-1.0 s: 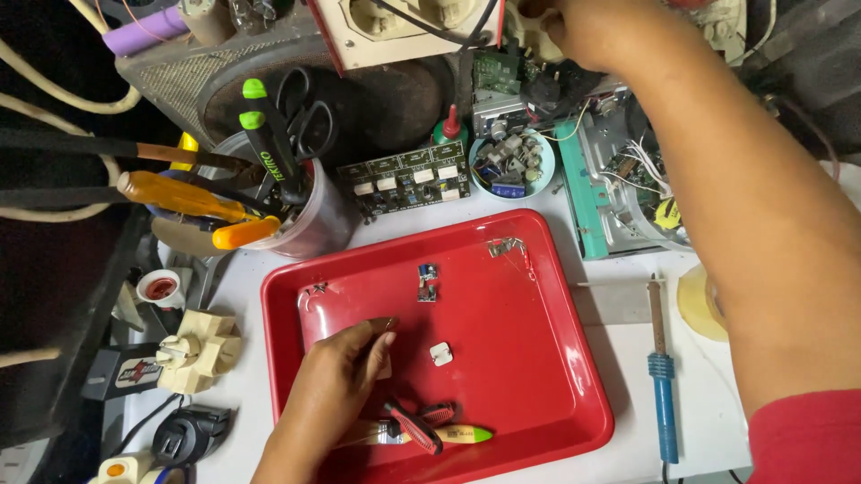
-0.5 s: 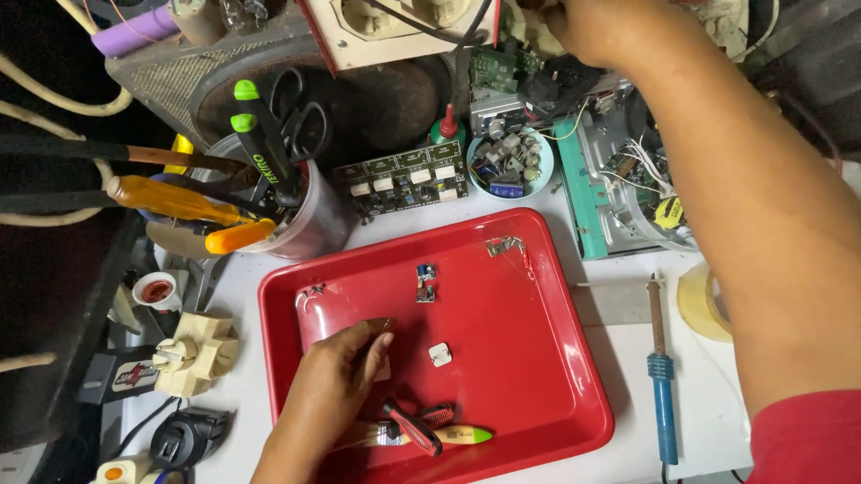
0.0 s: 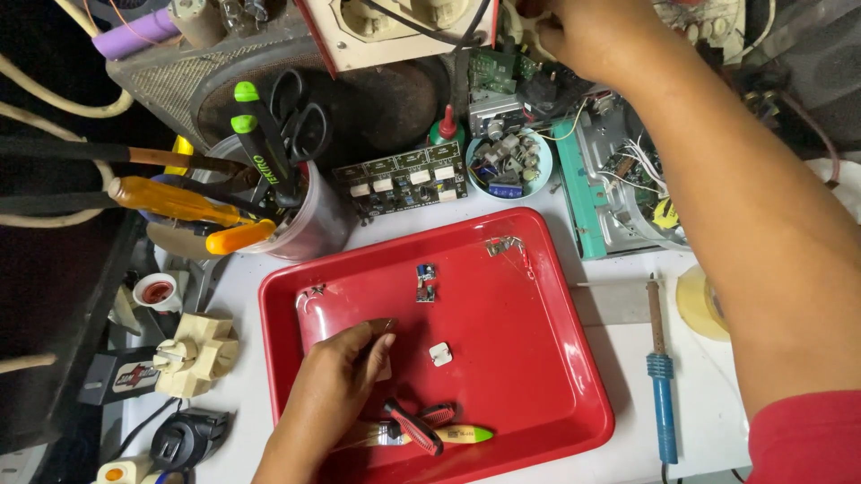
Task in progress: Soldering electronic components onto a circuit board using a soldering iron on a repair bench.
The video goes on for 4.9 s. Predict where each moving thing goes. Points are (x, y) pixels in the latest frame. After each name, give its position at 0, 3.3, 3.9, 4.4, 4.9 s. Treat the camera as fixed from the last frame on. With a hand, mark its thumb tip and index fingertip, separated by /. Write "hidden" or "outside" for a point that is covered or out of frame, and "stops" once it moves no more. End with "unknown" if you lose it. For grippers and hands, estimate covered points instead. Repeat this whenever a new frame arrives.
small brown circuit board: hidden hidden hidden (497, 117) (502, 69)
right hand: (550, 27)/(533, 10) (546, 49)/(535, 25) (503, 179)/(503, 160) (519, 127)/(512, 115) (524, 63)/(528, 52)

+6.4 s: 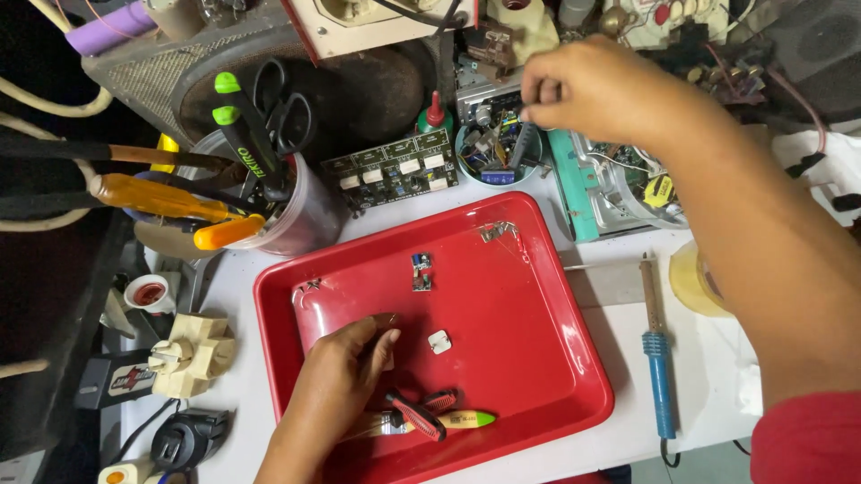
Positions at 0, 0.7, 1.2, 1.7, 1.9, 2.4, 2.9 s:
small yellow circuit board: (507, 133) (507, 98) (508, 69) (526, 43) (514, 53) (517, 57) (524, 56)
right hand: (529, 116)/(532, 111) (520, 147)/(492, 153) (519, 54)/(509, 51) (543, 31)/(535, 34) (526, 42)/(516, 48) (536, 47)/(532, 41) (537, 55)/(529, 31)

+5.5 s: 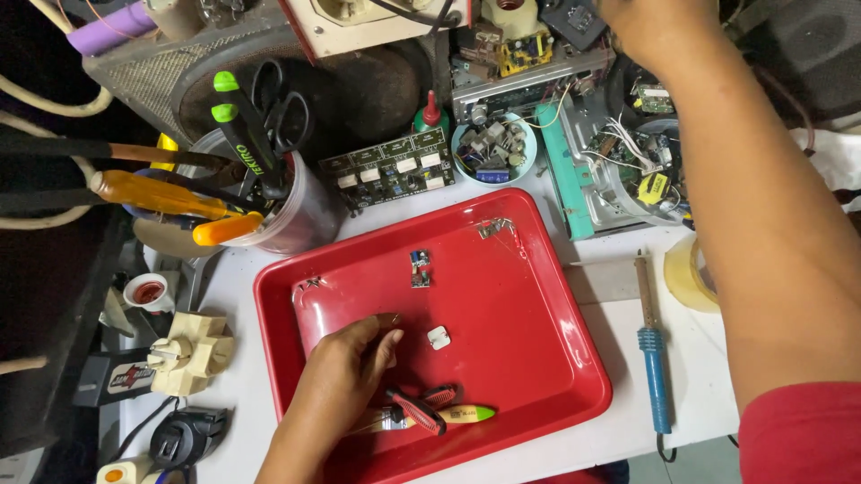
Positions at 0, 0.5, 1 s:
left hand: (397, 338)/(400, 323) (397, 337)/(399, 323) (371, 321)/(390, 322)

